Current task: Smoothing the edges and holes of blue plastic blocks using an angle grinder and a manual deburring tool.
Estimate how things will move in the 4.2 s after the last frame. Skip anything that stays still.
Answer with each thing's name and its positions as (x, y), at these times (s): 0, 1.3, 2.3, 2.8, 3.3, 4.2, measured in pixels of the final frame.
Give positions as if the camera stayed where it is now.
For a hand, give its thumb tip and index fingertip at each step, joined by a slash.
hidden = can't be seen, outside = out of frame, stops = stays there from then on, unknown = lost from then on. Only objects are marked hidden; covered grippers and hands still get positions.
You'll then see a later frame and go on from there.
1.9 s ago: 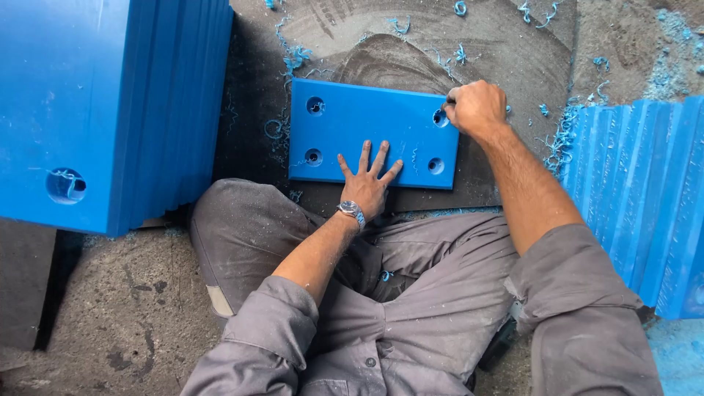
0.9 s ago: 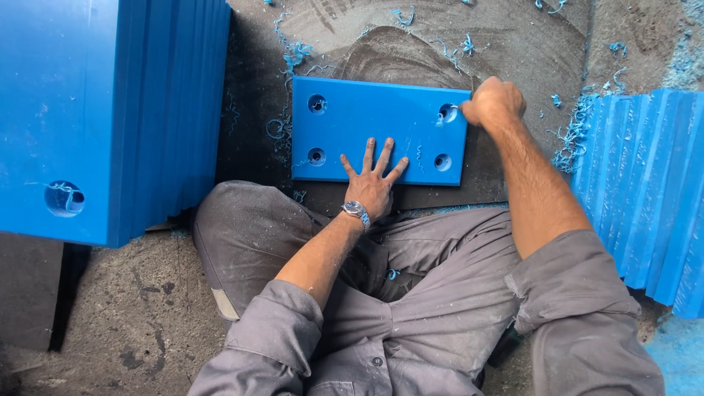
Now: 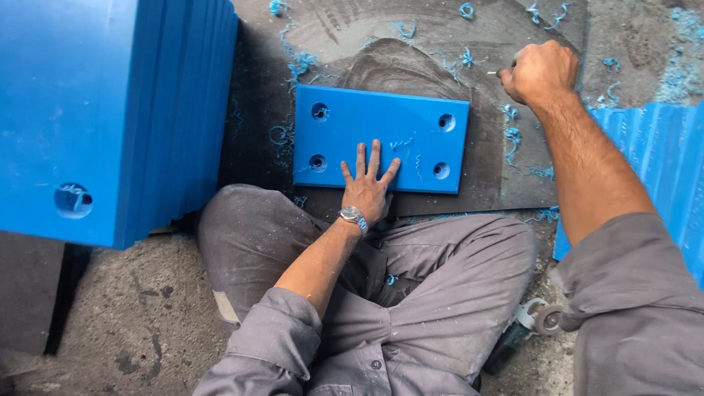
blue plastic block with four holes: (381, 139) (382, 134) (451, 170) (450, 178) stops
manual deburring tool: (504, 74) (476, 115) (561, 173) (573, 199) (567, 197) (471, 214)
left hand: (374, 192)/(398, 160) (329, 109)/(292, 100) (379, 204)/(368, 188) (376, 210)/(372, 190) stops
right hand: (501, 75)/(522, 77) (449, 123)/(469, 130) (532, 167)/(551, 169) (563, 194)/(584, 181) (555, 192)/(572, 181) (462, 213)/(478, 199)

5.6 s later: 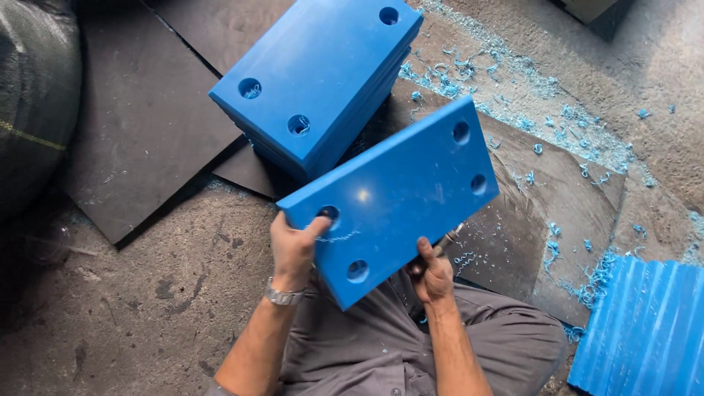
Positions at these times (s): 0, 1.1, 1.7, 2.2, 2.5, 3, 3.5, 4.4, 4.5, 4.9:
blue plastic block with four holes: (391, 200) (302, 46) (332, 65) stops
blue plastic block with four holes: outside outside outside outside outside outside (500, 237) (516, 230) stops
manual deburring tool: (433, 253) (334, 105) (430, 237) (447, 253) stops
left hand: (325, 219)/(316, 208) (238, 83)/(194, 90) (378, 174)/(371, 160) (419, 243)/(417, 240) (437, 252)/(424, 240) (437, 254)/(428, 245) (438, 213)/(435, 171) (439, 200)/(444, 182) stops
right hand: (426, 242)/(426, 256) (315, 107)/(353, 92) (431, 246)/(435, 233) (491, 260)/(513, 254) (638, 383)/outside (617, 382)/outside (525, 291)/(534, 266) outside outside outside

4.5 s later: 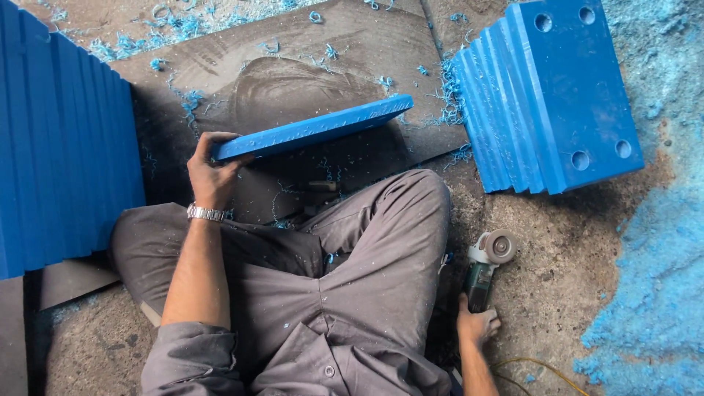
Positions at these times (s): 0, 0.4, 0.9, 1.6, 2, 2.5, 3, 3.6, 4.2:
blue plastic block with four holes: (315, 128) (314, 131) (309, 129) (301, 127) (303, 127) (304, 127) (306, 126) (298, 125) (291, 125)
angle grinder: (483, 273) (483, 267) (470, 259) (440, 155) (436, 147) (428, 147) (345, 161) (410, 147) (292, 177)
right hand: (460, 296)/(494, 311) (460, 278)/(492, 289) (472, 271)/(473, 265) (426, 177)/(441, 163) (422, 171)/(439, 153) (415, 174)/(431, 156) (345, 197)/(360, 167) (398, 173)/(415, 157) (297, 210)/(315, 181)

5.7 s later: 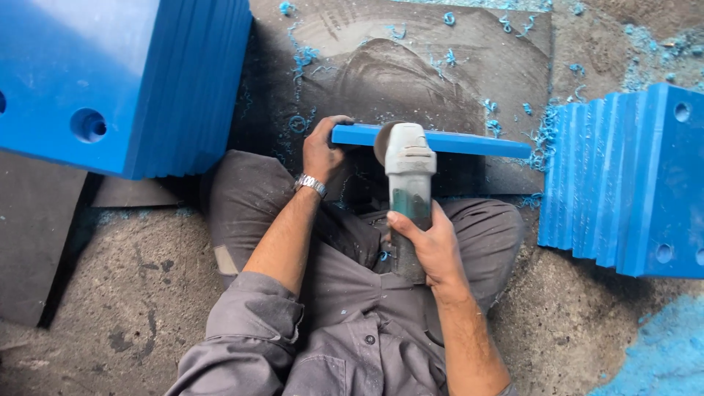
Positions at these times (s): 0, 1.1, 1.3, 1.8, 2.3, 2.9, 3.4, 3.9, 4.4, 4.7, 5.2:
blue plastic block with four holes: (432, 141) (407, 134) (425, 136) (433, 158) (428, 156) (423, 151) (427, 152) stops
angle grinder: (409, 196) (525, 273) (527, 269) (523, 254) (521, 248) (438, 242) (426, 244) (525, 259) (424, 281) (418, 277) (569, 284)
left hand: (343, 142)/(349, 120) (435, 142)/(460, 115) (455, 145)/(472, 120) (374, 168)/(389, 144) (371, 168)/(386, 149) (371, 170)/(385, 147) (371, 172)/(385, 144) (376, 169)/(387, 144) (390, 176)/(383, 148) (398, 184)/(385, 151) (387, 168)/(383, 149)
right hand: (390, 217)/(400, 206) (512, 285)/(506, 265) (509, 285)/(503, 262) (496, 270)/(497, 251) (496, 263)/(501, 243) (410, 269)/(430, 232) (398, 274)/(418, 240) (499, 270)/(500, 252) (410, 310)/(412, 277) (404, 302)/(406, 271) (571, 280)/(555, 262)

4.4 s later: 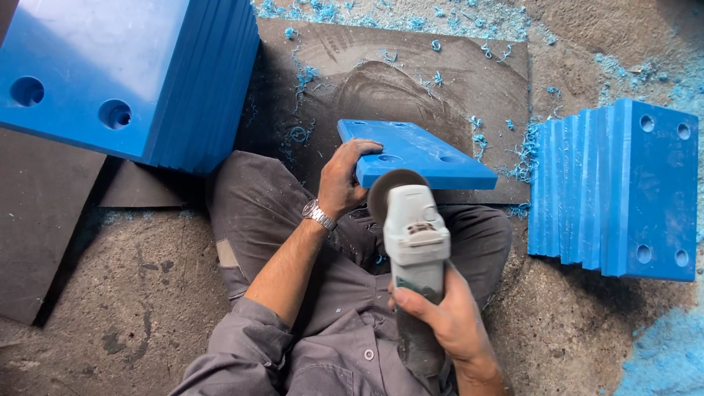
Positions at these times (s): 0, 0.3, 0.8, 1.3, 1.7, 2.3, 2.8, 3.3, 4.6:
blue plastic block with four holes: (416, 155) (417, 156) (417, 157) (408, 137) (408, 151) (413, 152) (426, 161) stops
angle grinder: (416, 266) (410, 263) (554, 277) (524, 275) (520, 259) (523, 236) (529, 226) (520, 217) (496, 227)
left hand: (384, 174)/(378, 146) (391, 181)/(380, 149) (382, 167)/(378, 148) (463, 144)/(480, 130) (420, 158)/(433, 143) (360, 151)/(341, 127) (368, 163)/(351, 142) stops
right hand: (402, 290)/(405, 265) (396, 283)/(399, 259) (555, 271)/(540, 257) (520, 285)/(512, 264) (508, 258)/(507, 252) (510, 231)/(516, 224) (516, 219)/(524, 214) (503, 214)/(510, 210) (481, 224)/(488, 217)

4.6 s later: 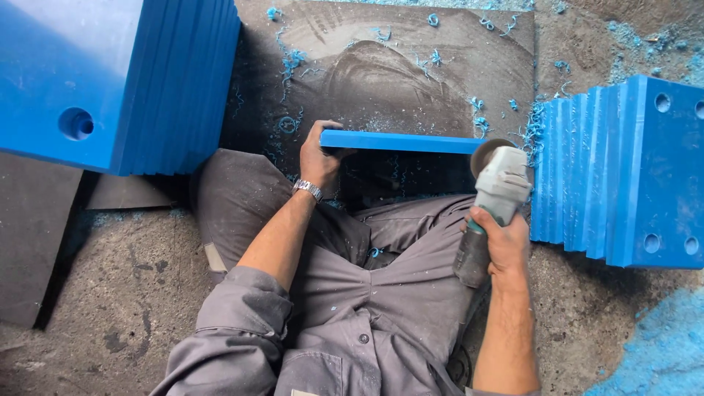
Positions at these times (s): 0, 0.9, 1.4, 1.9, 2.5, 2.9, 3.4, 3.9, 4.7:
blue plastic block with four holes: (418, 143) (421, 143) (423, 147) (420, 144) (418, 148) (422, 123) (413, 130) (419, 155) (421, 154)
angle grinder: (491, 212) (428, 198) (413, 215) (379, 202) (566, 223) (546, 276) (513, 254) (518, 248) (509, 243)
left hand: (353, 148)/(338, 128) (345, 147)/(341, 127) (348, 148)/(342, 129) (343, 147)/(340, 126) (348, 150)/(342, 130) (402, 126)/(390, 97) (436, 134)/(447, 117) (380, 174)/(390, 148) (384, 169)/(395, 148)
right hand: (475, 209)/(482, 202) (409, 203)/(420, 190) (398, 221)/(403, 210) (362, 202)/(371, 195) (566, 211)/(555, 207) (539, 285)/(538, 257) (497, 271)/(493, 252) (499, 257)/(504, 235) (488, 252)/(500, 233)

